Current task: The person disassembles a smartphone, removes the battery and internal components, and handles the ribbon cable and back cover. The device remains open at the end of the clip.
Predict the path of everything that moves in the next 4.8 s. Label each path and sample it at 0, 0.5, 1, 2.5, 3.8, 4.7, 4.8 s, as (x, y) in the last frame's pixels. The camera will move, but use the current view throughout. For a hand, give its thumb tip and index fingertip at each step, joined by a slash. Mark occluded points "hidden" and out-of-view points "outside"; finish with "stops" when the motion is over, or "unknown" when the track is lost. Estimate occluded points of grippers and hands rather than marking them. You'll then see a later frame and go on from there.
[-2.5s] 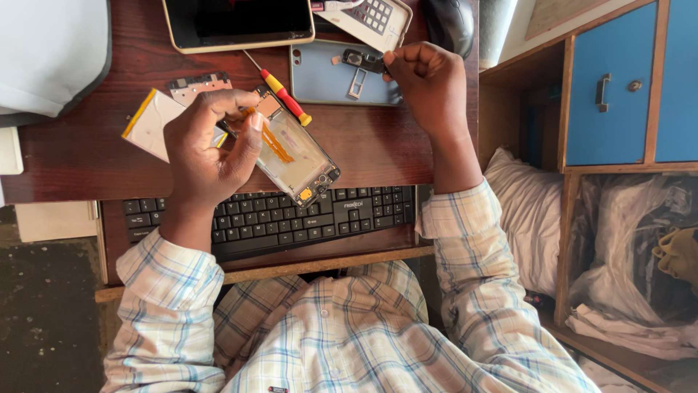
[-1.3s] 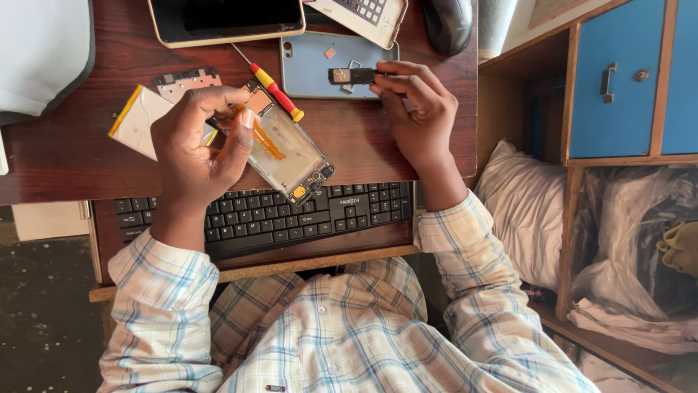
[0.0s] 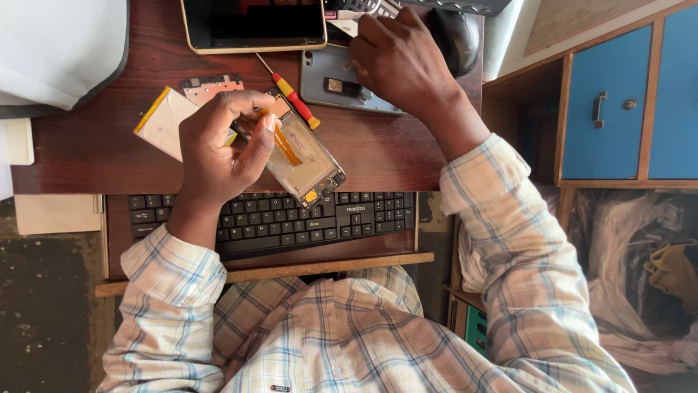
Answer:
opened smartphone body: (298, 154) (296, 155) (298, 151) (295, 149) (284, 165) stops
blue phone back cover: (351, 80) (351, 80) (352, 76) (345, 80) (342, 84) (341, 86) (340, 90)
black speaker module: (346, 88) (346, 88) (347, 81) (343, 71) (343, 71) hidden hidden
right hand: (358, 64)/(366, 63) (356, 74)/(352, 76) (370, 97)/(374, 80) (367, 83)/(369, 82) (383, 80)/(386, 76) (327, 102)/(317, 95) (323, 108)/(316, 100)

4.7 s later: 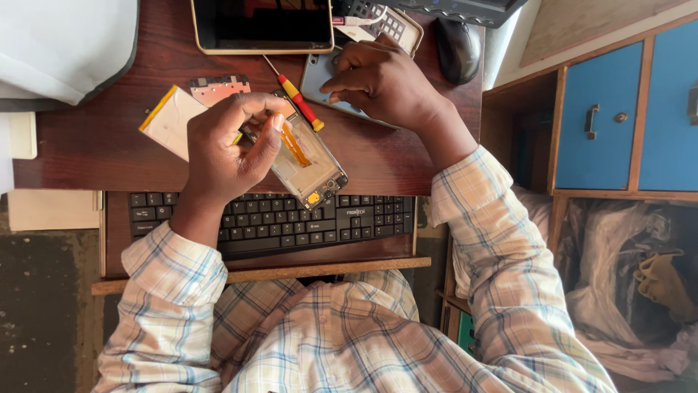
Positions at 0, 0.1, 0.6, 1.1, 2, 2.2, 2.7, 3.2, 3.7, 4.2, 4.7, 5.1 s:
black speaker module: hidden hidden hidden (356, 86) (352, 85) (351, 85) (357, 91) (354, 90) (361, 72) (360, 87) (358, 78) (361, 77)
right hand: (337, 101)/(328, 93) (333, 106)/(327, 99) (330, 97)/(329, 89) (352, 66)/(356, 65) (365, 86)/(368, 79) (363, 84)/(368, 73) (359, 101)/(371, 82) (357, 99)/(357, 81) (372, 76)/(373, 67) (374, 88)/(375, 83) (375, 74)/(381, 66) (370, 121)/(364, 108)

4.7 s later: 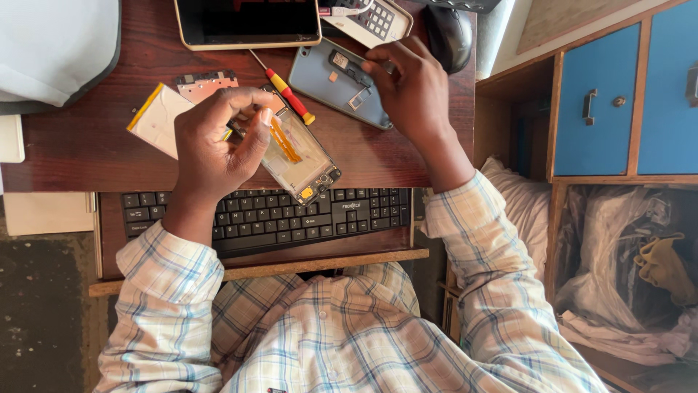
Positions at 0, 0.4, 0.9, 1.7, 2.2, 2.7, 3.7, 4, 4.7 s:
opened smartphone body: (292, 151) (294, 149) (293, 153) (294, 146) (299, 141) (292, 137) (291, 139) (291, 139) (298, 134)
orange ribbon cable: (282, 141) (286, 139) (285, 143) (295, 130) (304, 133) (288, 150) (283, 141) stops
red and yellow screwdriver: (285, 91) (285, 91) (285, 91) (285, 91) (285, 91) (291, 86) (429, 145) (412, 165) (351, 187)
silver SIM tray: (359, 98) (359, 105) (360, 72) (351, 70) stops
copper and black shield plate: (206, 85) (206, 85) (206, 85) (206, 85) (206, 85) (206, 85) (206, 85) (224, 86) (228, 76)
left hand: (269, 111)/(268, 101) (268, 110)/(268, 98) (267, 112)/(266, 104) (267, 107)/(262, 96) (280, 108)/(275, 96) (267, 139)/(261, 123) (217, 130)/(182, 96) (221, 102)/(200, 74) (230, 92)/(209, 66)
right hand: (368, 64)/(374, 56) (364, 114)/(357, 100) (365, 75)/(373, 70) (347, 164)/(361, 145) (300, 216)/(346, 126) (314, 110)/(326, 101) (474, 116)/(471, 92) (404, 163)/(398, 146) (305, 197)/(354, 143)

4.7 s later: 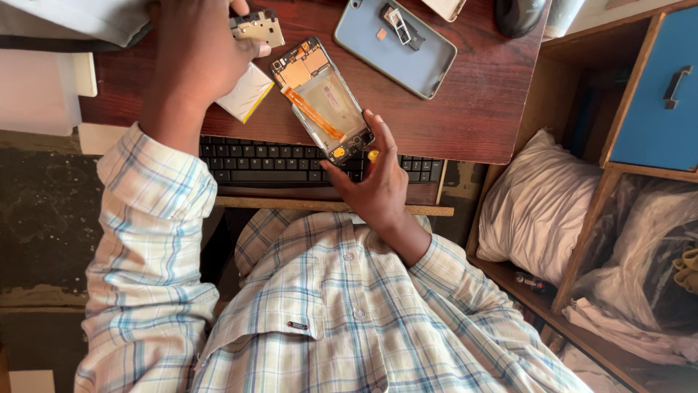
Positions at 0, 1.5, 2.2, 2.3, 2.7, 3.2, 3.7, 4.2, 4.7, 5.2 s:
opened smartphone body: (323, 100) (317, 86) (315, 148) (314, 158) (307, 176) (306, 177) (302, 178) (301, 172) (291, 168) (268, 164)
orange ribbon cable: (312, 114) (312, 114) (310, 176) (311, 187) (308, 205) (308, 204) (305, 206) (301, 204) (287, 198) (263, 194)
red and yellow screwdriver: (372, 162) (381, 136) (390, 216) (392, 223) (381, 232) (381, 230) (377, 229) (376, 227) (377, 227) (348, 229)
copper and black shield plate: (256, 29) (235, 40) (223, 46) stops
left hand: (259, 45)/(239, 15) (209, 28)/(191, 21) (277, 128)/(278, 91) (276, 142)/(280, 104) (276, 162)/(279, 128) (270, 165)/(277, 139) (270, 160)/(271, 140) (263, 154)/(270, 124) (229, 153)/(261, 108) (177, 159)/(296, 90)
right hand: (324, 165)/(380, 117) (331, 149)/(387, 84) (344, 215)/(419, 169) (345, 220)/(417, 184) (336, 229)/(407, 205) (340, 227)/(408, 200) (334, 229)/(398, 204) (334, 235)/(396, 191) (333, 246)/(404, 192) (312, 263)/(378, 195)

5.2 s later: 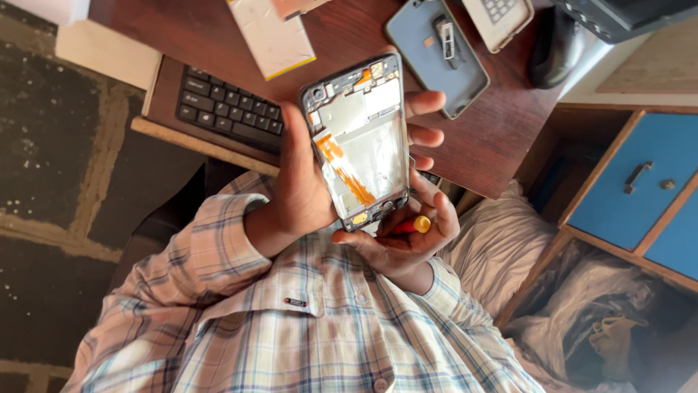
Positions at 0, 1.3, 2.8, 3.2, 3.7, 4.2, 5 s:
opened smartphone body: (359, 141) (350, 128) (336, 125) (334, 124) (328, 128) (333, 126) (340, 128)
orange ribbon cable: (345, 170) (340, 168) (436, 154) (446, 104) (471, 63) (439, 60) (439, 60)
red and yellow screwdriver: (407, 227) (391, 218) (435, 197) (465, 164) (493, 124) (445, 181) (405, 186)
left hand: (277, 105)/(403, 75) (275, 104)/(378, 86) (265, 104)/(362, 80) (266, 96)/(361, 80) (258, 96)/(348, 80) (261, 98)/(355, 79) (284, 114)/(363, 88)
right hand: (339, 250)/(440, 201) (343, 203)/(374, 178) (404, 181)/(414, 185) (438, 144)/(447, 144) (474, 103)/(481, 95) (400, 172)/(427, 156) (367, 161)/(380, 151)

